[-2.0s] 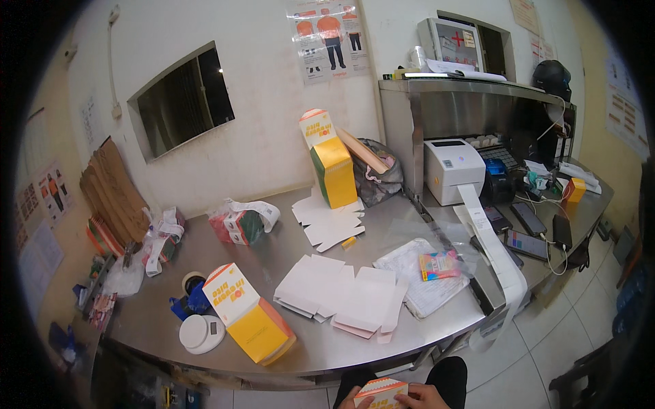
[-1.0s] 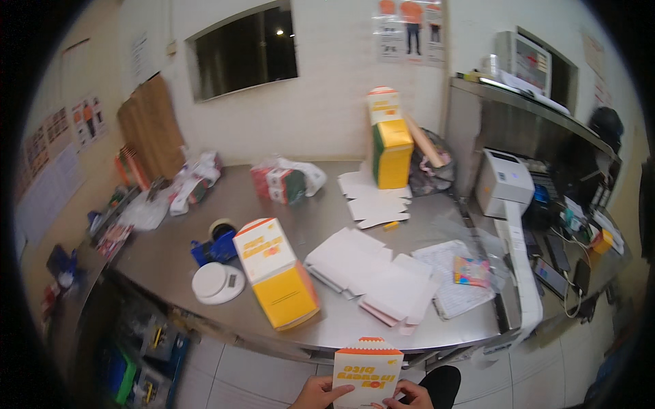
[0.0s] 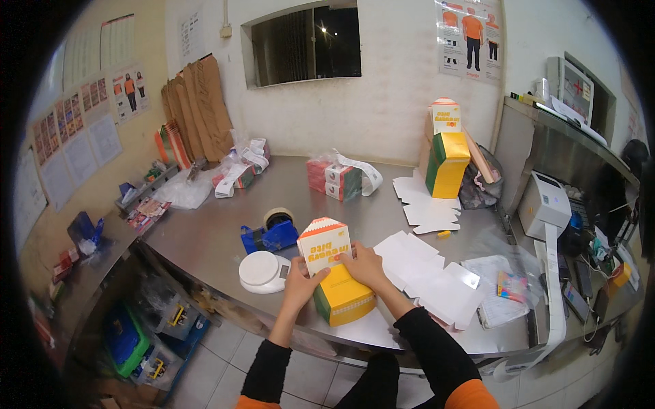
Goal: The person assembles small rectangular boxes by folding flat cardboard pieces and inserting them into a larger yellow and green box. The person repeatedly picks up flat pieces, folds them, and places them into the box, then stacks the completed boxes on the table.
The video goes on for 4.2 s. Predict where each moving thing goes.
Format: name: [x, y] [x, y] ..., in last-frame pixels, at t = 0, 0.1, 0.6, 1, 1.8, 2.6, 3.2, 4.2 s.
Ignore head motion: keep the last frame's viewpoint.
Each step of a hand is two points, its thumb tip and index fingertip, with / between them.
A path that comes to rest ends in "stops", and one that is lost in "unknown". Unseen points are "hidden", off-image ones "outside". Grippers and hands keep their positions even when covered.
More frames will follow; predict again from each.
yellow, green and white folding carton: [430, 276] [430, 276] [430, 276] [413, 274] [461, 247] [457, 392] [427, 400] [388, 393]
left hand: [329, 269]/[309, 257] [328, 271]/[309, 263] [326, 276]/[302, 261] [362, 277]/[347, 262] [364, 276]/[345, 239] [450, 385]/[432, 395] [425, 396]/[416, 396] [419, 406]/[422, 400]
right hand: [346, 256]/[352, 248] [344, 250]/[351, 240] [318, 260]/[315, 259] [373, 259]/[372, 251] [458, 249]/[464, 233] [462, 399]/[467, 399] [431, 403]/[434, 395] [422, 389]/[420, 384]

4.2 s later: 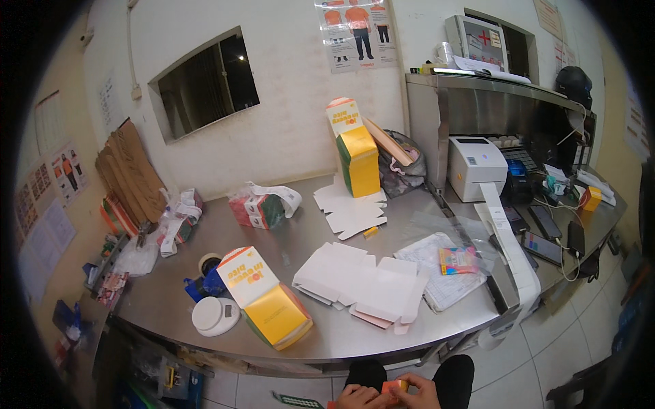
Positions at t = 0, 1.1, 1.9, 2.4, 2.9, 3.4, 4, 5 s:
yellow, green and white folding carton: [358, 399] [385, 406] [409, 386] outside [414, 389] [407, 375] [436, 362] [380, 397]
left hand: [391, 406]/[392, 399] outside [375, 398]/[378, 378] outside [398, 407]/[401, 402] [393, 408]/[399, 401] [370, 380]/[361, 365] outside/[394, 407]
right hand: [393, 387]/[390, 383] outside/[399, 407] [402, 400]/[409, 394] [402, 407]/[402, 401] [404, 402]/[401, 401] [398, 397]/[397, 394] outside/[444, 385] outside

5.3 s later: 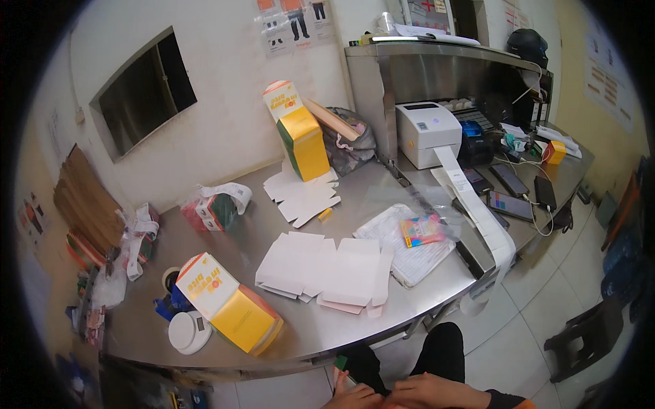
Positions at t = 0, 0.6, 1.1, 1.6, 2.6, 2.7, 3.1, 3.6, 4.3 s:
yellow, green and white folding carton: [358, 390] [364, 403] [385, 363] [394, 364] [369, 366] [369, 368] [361, 371] [368, 374] [377, 375]
left hand: [373, 408]/[379, 397] [372, 402]/[372, 388] [371, 376]/[365, 380] [383, 372]/[379, 374] [361, 372]/[346, 359] [361, 371]/[351, 361] [383, 387]/[378, 378] [389, 391]/[387, 380] [393, 392]/[391, 382]
right hand: [402, 403]/[393, 401] outside [389, 380]/[388, 371] [392, 375]/[393, 373] [390, 361]/[379, 360] [392, 361]/[383, 356] [393, 363]/[392, 362] [397, 375]/[390, 376] [401, 377]/[395, 380]

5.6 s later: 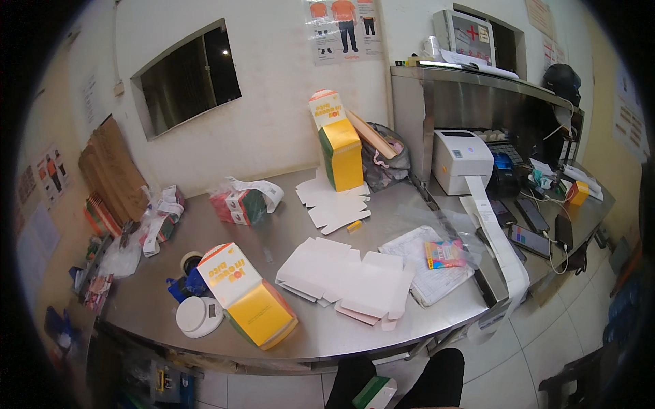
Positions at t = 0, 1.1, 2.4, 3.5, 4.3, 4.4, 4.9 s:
yellow, green and white folding carton: [376, 395] [398, 408] [250, 293] [261, 303] [252, 295] [251, 295] [246, 294]
yellow, green and white folding carton: [345, 277] [345, 277] [345, 277] [331, 275] [346, 272] [351, 271] [390, 309]
left hand: outside [391, 391]/[393, 383] [247, 301]/[233, 291] [255, 304]/[241, 284] [251, 300]/[237, 280] [253, 302]/[237, 280] [380, 337]/[364, 312]
right hand: outside [413, 389]/[412, 381] [249, 278]/[256, 270] [292, 286]/[294, 268] [313, 269]/[316, 271] [318, 265]/[321, 261] [408, 328]/[409, 325]

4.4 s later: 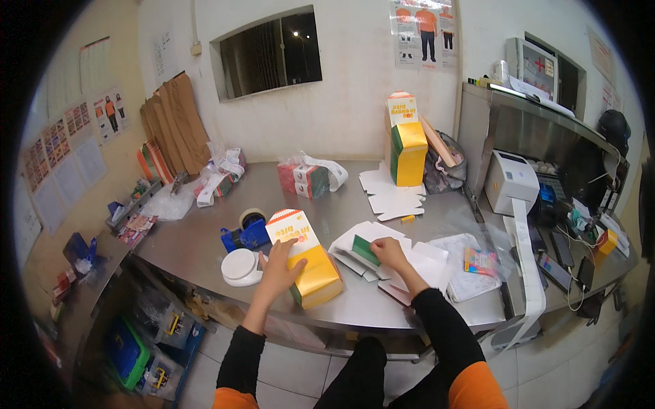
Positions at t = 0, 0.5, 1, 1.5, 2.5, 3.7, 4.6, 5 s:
yellow, green and white folding carton: [397, 258] [433, 285] [457, 354] [421, 384] [383, 383] [415, 370] [395, 352] [420, 378]
left hand: [305, 264]/[296, 241] [423, 305]/[418, 277] [434, 367]/[425, 372] [398, 398]/[401, 384] [409, 389]/[408, 374] [411, 384]/[415, 377] [349, 327]/[368, 327] [396, 374]/[402, 356]
right hand: [369, 246]/[371, 244] [444, 305]/[446, 302] [439, 380]/[440, 383] [408, 395]/[413, 391] [400, 386]/[400, 377] [422, 375]/[418, 372] [422, 371]/[437, 359] [410, 380]/[416, 372]

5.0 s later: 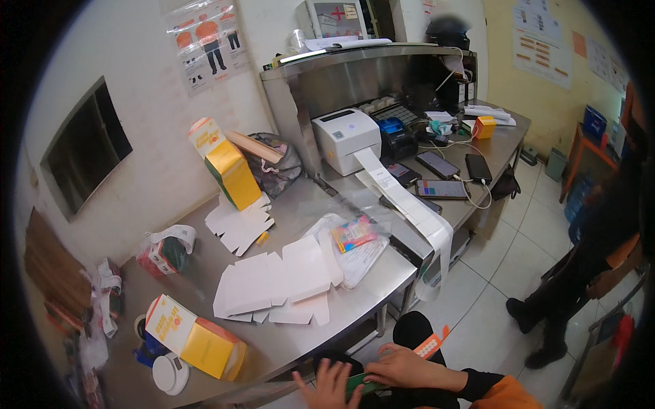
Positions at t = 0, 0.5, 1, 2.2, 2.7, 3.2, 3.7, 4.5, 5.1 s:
yellow, green and white folding carton: [374, 375] [374, 356] [388, 346] [386, 348] [383, 393] [392, 391] [363, 375] [386, 387] [401, 354]
left hand: [351, 384]/[340, 368] [345, 368]/[342, 362] [364, 381]/[368, 377] [371, 391]/[372, 377] [383, 390]/[378, 374] [376, 392]/[378, 376] [372, 396]/[381, 382] [374, 375]/[373, 363] [341, 367]/[334, 359]
right hand: [368, 380]/[368, 370] [372, 350]/[374, 342] [379, 358]/[379, 351] [412, 364]/[411, 347] [373, 388]/[371, 380] [397, 383]/[393, 375] [393, 391]/[390, 385] outside [374, 381]/[377, 375]

